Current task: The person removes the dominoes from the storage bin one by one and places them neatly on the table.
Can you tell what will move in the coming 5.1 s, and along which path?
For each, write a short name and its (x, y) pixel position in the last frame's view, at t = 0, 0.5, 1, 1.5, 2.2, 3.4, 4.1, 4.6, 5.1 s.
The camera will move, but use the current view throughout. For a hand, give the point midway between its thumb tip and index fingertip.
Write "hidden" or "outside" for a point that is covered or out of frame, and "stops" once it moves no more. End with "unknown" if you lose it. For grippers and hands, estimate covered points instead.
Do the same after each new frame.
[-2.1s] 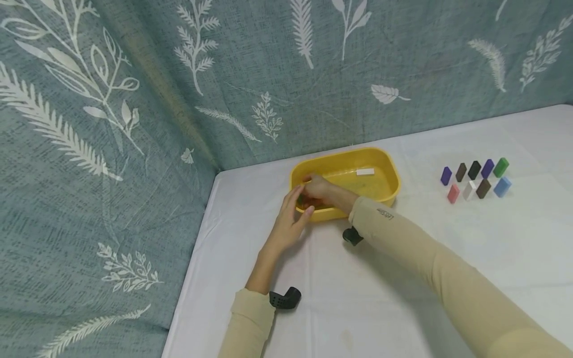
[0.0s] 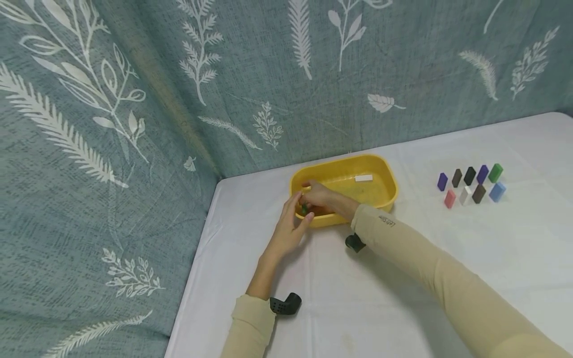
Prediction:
green domino: (306, 208) (316, 187) (351, 153) (433, 131) (531, 149) (515, 187) stops
right hand: (289, 193) (300, 172) (335, 135) (414, 114) (510, 130) (493, 172) stops

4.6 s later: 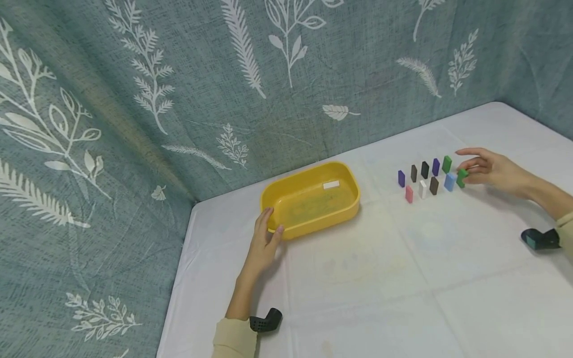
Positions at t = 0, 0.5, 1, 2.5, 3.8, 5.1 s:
white domino: (331, 184) (331, 184) (331, 184) (331, 184) (331, 184) (299, 198)
right hand: (443, 168) (444, 167) (444, 168) (451, 165) (316, 161) (286, 189)

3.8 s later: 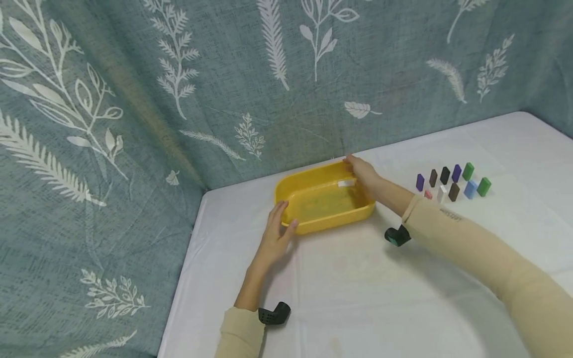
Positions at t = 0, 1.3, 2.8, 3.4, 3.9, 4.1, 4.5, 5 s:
white domino: (346, 183) (313, 195) (287, 213) (288, 212) (293, 204) (302, 186) (344, 151) (420, 133)
right hand: (335, 159) (301, 185) (276, 201) (275, 205) (281, 194) (291, 178) (334, 144) (408, 124)

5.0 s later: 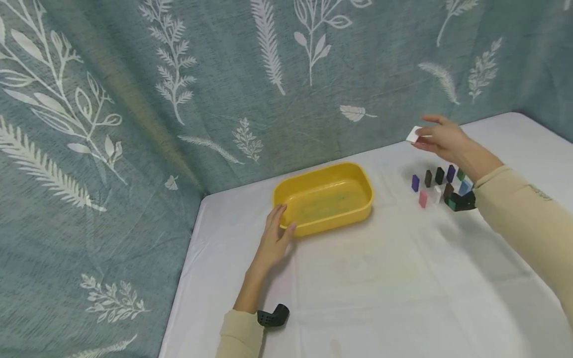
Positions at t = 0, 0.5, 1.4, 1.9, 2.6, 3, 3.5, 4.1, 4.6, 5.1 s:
white domino: (414, 134) (499, 152) (498, 181) (495, 183) (496, 184) (494, 183) stops
right hand: (402, 125) (490, 140) (487, 168) (486, 170) (482, 169) (479, 171) (481, 173) stops

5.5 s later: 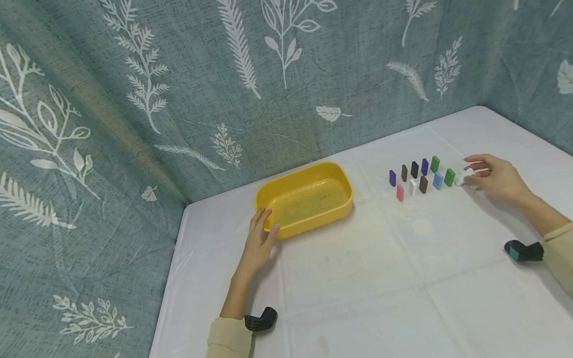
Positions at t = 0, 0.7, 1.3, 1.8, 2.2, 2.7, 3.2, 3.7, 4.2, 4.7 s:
right hand: (449, 168) (456, 160) (458, 158) (448, 159) (444, 164) stops

